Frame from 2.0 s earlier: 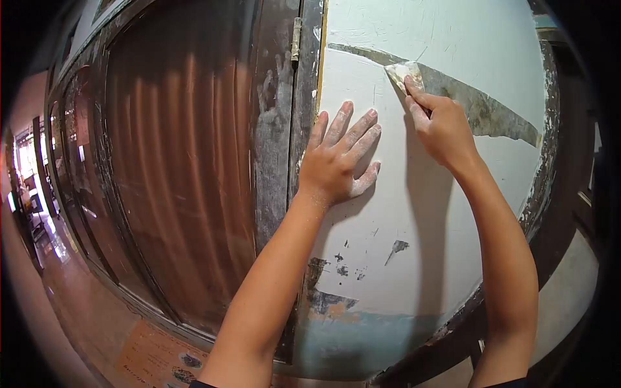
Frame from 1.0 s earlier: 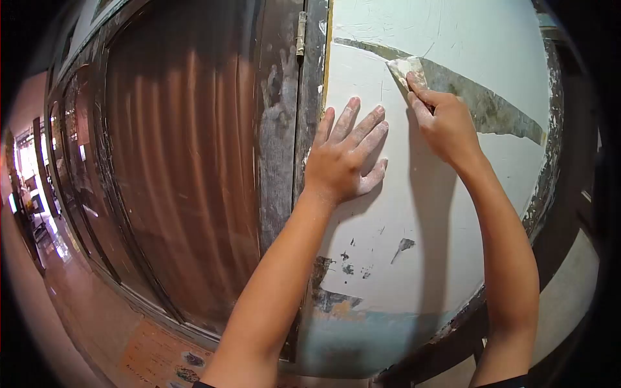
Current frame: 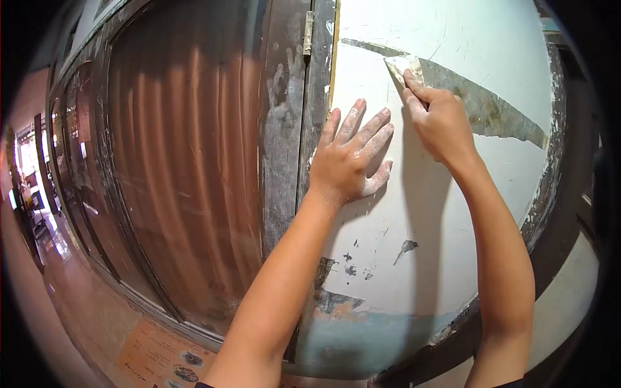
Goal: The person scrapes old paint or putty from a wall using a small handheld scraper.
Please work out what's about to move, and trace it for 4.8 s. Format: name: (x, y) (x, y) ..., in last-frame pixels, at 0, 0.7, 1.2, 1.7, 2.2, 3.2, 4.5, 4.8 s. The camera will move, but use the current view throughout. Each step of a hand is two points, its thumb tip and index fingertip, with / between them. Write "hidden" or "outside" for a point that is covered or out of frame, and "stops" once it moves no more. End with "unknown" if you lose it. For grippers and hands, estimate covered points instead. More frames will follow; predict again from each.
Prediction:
small putty-covered scraper: (408, 77) (404, 76) (399, 75) (394, 74) (391, 73) (384, 69) (372, 68) (369, 66)
right hand: (410, 97)/(406, 86) (404, 92)/(400, 81) (401, 92)/(398, 79) (395, 90)/(393, 76) (392, 87)/(390, 71) (387, 85)/(381, 71) (366, 87)/(370, 79) (369, 82)/(367, 86)

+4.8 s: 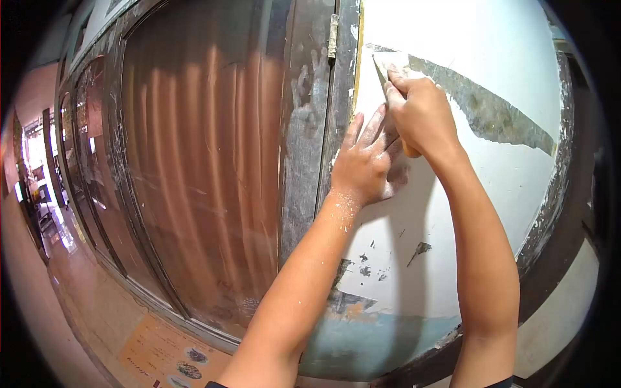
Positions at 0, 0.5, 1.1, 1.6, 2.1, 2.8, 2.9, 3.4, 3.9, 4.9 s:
small putty-covered scraper: (392, 72) (388, 70) (382, 69) (399, 78) (487, 123) (483, 126) (483, 126) (481, 122) (478, 119) (472, 105)
right hand: (392, 88)/(390, 91) (387, 84)/(386, 86) (381, 83)/(382, 73) (400, 92)/(398, 79) (493, 149)/(488, 116) (488, 148)/(483, 126) (486, 145)/(482, 124) (484, 141)/(480, 119) (482, 138)/(479, 116) (477, 124)/(472, 101)

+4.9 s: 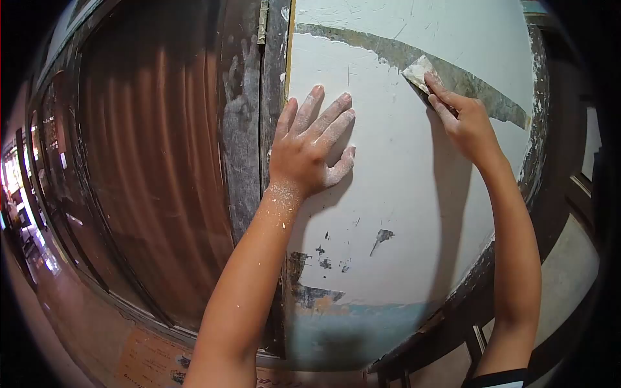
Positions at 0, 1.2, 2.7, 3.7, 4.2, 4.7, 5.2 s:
small putty-covered scraper: (426, 78) (415, 67) (395, 52) (386, 47) (377, 44) (370, 41) (364, 38)
right hand: (433, 97)/(425, 74) (426, 87)/(413, 64) (407, 76)/(396, 54) (400, 63)/(388, 46) (395, 60)/(379, 42) (386, 59)/(370, 42) (385, 55)/(371, 45)

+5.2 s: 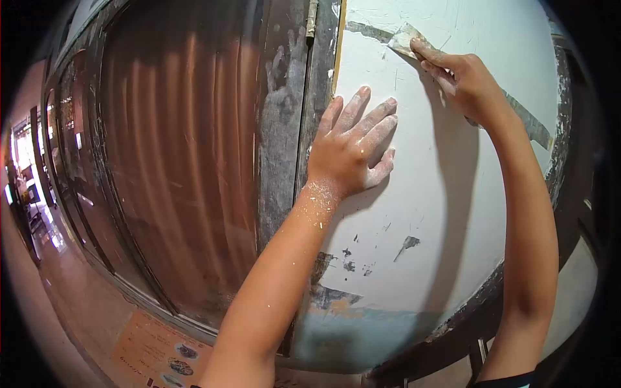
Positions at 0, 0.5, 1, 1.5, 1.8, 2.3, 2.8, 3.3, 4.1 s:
small putty-covered scraper: (411, 45) (404, 41) (401, 40) (393, 36) (387, 34) (384, 33) (381, 33) (377, 31) (372, 32)
right hand: (430, 64)/(417, 52) (424, 62)/(410, 46) (421, 61)/(405, 43) (413, 61)/(398, 44) (406, 53)/(389, 37) (403, 53)/(387, 36) (400, 54)/(385, 37) (396, 50)/(384, 41) (392, 52)/(373, 36)

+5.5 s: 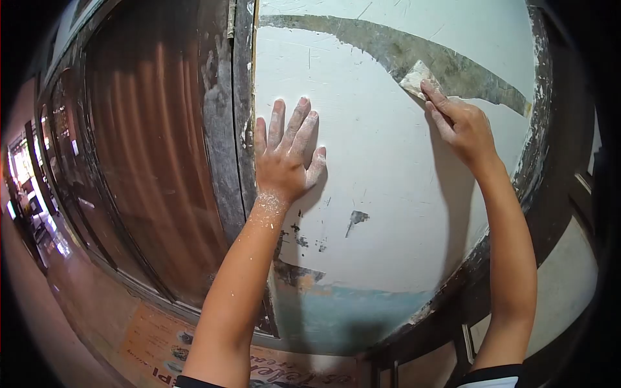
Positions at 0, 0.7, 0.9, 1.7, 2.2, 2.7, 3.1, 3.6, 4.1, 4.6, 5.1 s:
small putty-covered scraper: (422, 83) (418, 82) (416, 80) (411, 74) (409, 75) (406, 70) (408, 71) (404, 68) (401, 64) (398, 61) (394, 58)
right hand: (433, 108)/(422, 83) (425, 105)/(416, 84) (422, 103)/(414, 83) (419, 99)/(412, 78) (414, 98)/(408, 81) (411, 93)/(405, 77) (414, 93)/(406, 73) (410, 91)/(404, 77) (409, 87)/(404, 69) (405, 84)/(400, 65) (401, 81)/(394, 59)

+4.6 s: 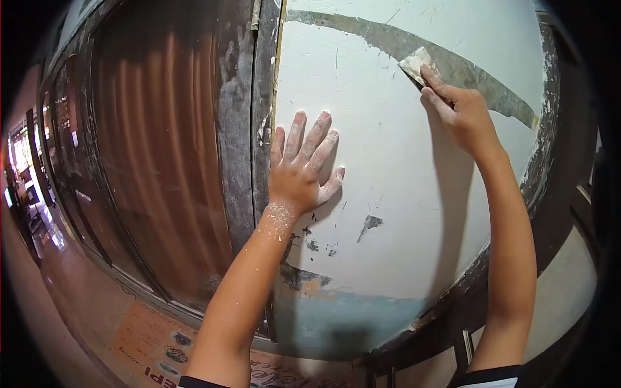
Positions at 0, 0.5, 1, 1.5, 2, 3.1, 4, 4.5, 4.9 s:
small putty-covered scraper: (421, 69) (418, 65) (414, 60) (408, 55) (399, 49) (385, 38) (371, 31) (365, 30) (356, 27)
right hand: (428, 92)/(423, 73) (424, 89)/(417, 67) (423, 82)/(414, 59) (415, 77)/(408, 55) (409, 70)/(400, 49) (395, 58)/(384, 39) (383, 52)/(374, 34) (377, 49)/(367, 32) (368, 45)/(360, 32)

